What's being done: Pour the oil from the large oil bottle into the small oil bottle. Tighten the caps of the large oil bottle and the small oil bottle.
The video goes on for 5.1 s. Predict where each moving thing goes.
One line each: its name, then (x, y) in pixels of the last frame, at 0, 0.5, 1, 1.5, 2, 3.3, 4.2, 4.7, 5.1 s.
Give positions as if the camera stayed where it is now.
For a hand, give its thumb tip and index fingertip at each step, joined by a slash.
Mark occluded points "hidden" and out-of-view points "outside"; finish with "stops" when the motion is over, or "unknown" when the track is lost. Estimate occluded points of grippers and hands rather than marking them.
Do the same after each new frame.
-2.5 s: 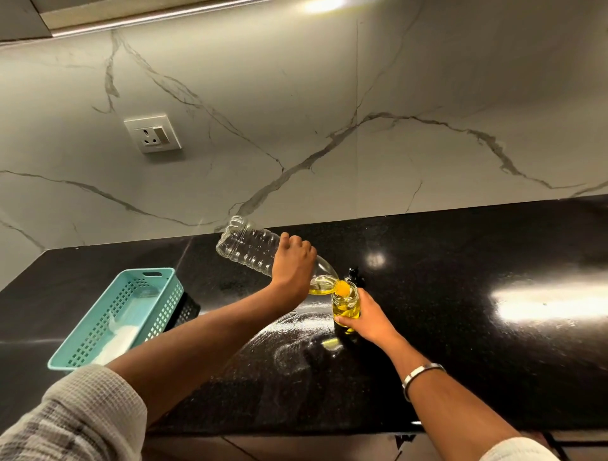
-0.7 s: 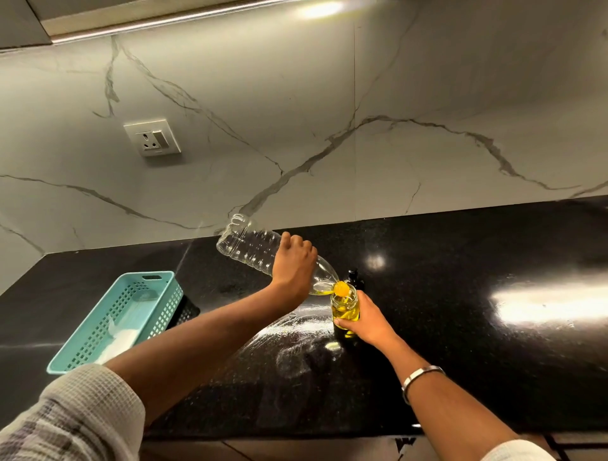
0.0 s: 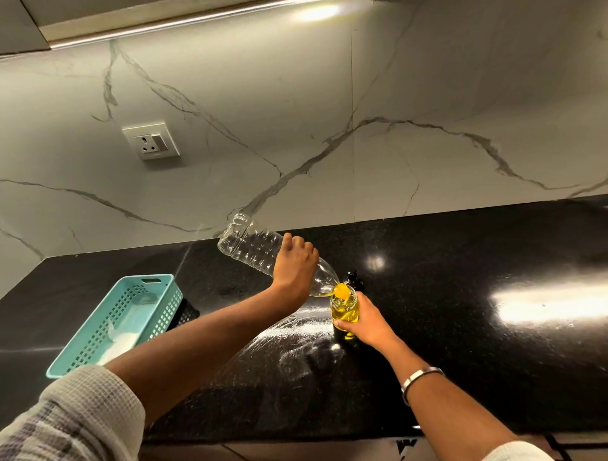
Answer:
large clear plastic oil bottle: (281, 259) (280, 260) (280, 263) (271, 297) (275, 297) (260, 302) stops
small yellow bottle cap: hidden hidden hidden (301, 289) (301, 289) hidden (255, 250) (240, 251) (236, 253)
left hand: (304, 267)/(308, 248) (302, 269)/(307, 247) (301, 272)/(305, 250) (281, 297)/(292, 275) (298, 312)/(284, 276) (279, 309)/(260, 284) stops
right hand: (334, 325)/(344, 300) (334, 326)/(345, 300) (334, 325)/(344, 300) (334, 327)/(344, 300) (352, 274)/(353, 267) (301, 291)/(297, 287) (257, 248)/(260, 243) (242, 256)/(238, 244) (227, 262)/(237, 250)

